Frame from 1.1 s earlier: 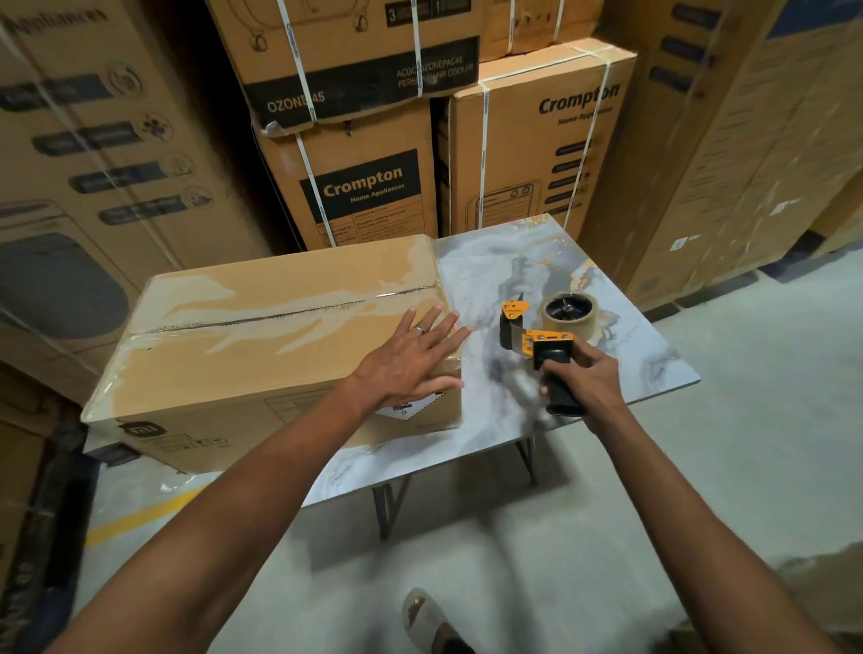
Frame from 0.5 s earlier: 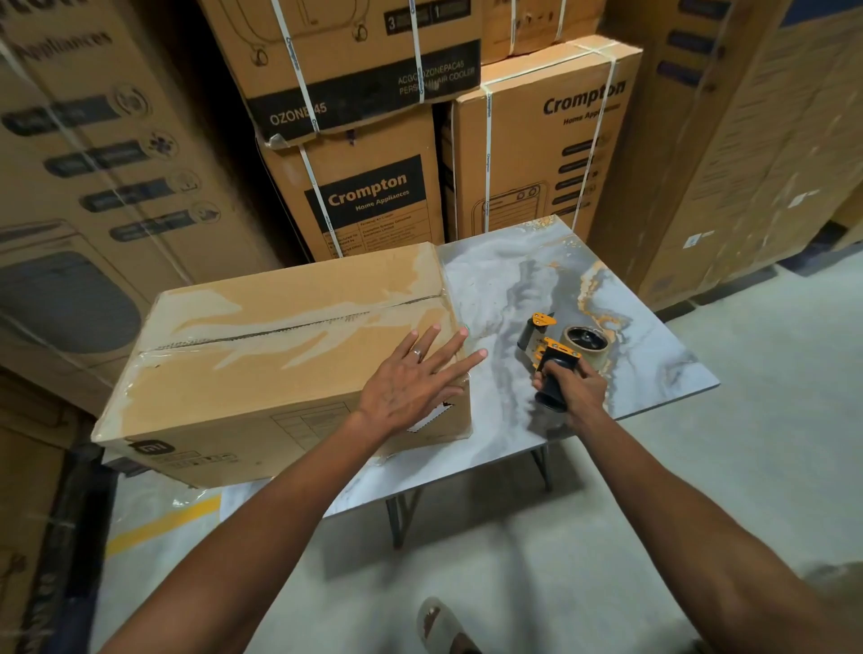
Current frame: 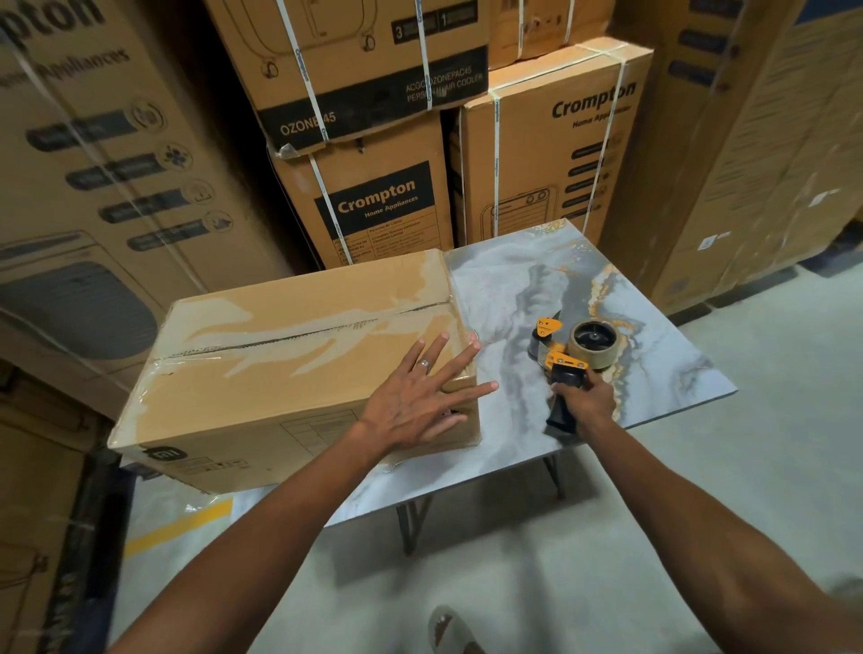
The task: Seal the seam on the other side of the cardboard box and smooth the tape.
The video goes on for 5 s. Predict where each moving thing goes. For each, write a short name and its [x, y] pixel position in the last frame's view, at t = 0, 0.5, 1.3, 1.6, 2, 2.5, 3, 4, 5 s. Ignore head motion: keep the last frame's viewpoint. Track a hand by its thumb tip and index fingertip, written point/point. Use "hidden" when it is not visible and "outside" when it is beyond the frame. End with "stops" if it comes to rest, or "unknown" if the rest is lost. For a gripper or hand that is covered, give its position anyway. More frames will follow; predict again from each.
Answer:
taped cardboard box: [297, 367] [297, 368] [353, 339] [359, 346] stops
left hand: [468, 418]/[493, 377] [484, 386]/[444, 346] [373, 447]/[370, 377] [322, 483]/[325, 389] [334, 422]/[331, 390] [325, 435]/[320, 389] [311, 443]/[308, 400] [329, 413]/[292, 381] [296, 434]/[290, 414]
right hand: [552, 390]/[569, 372] [546, 353]/[552, 342] [435, 369]/[413, 346] [399, 391]/[393, 381] [372, 394]/[400, 390] [348, 431]/[390, 378] [433, 384]/[434, 360] [490, 350]/[489, 335] [483, 326]/[495, 300]

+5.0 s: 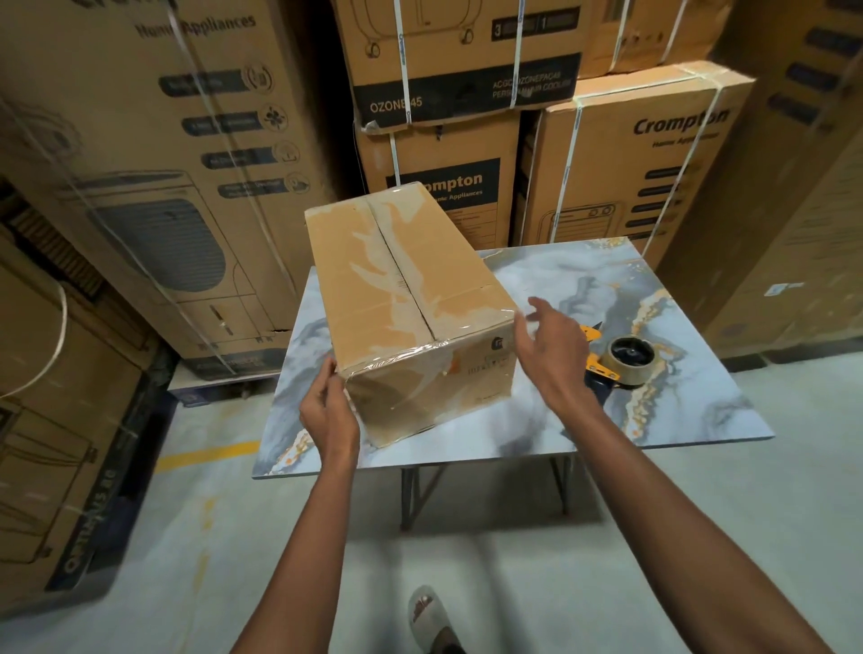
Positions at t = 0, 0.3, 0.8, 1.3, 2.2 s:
taped cardboard box: [409, 310] [408, 310] [411, 304] [409, 303] [360, 330]
left hand: [336, 372]/[334, 356] [336, 324]/[344, 319] [334, 265]/[335, 260] [332, 264]/[319, 256] [295, 286]/[297, 293]
right hand: [524, 312]/[541, 291] [498, 281]/[510, 272] [442, 235]/[450, 225] [436, 236]/[446, 232] [408, 275]/[420, 275]

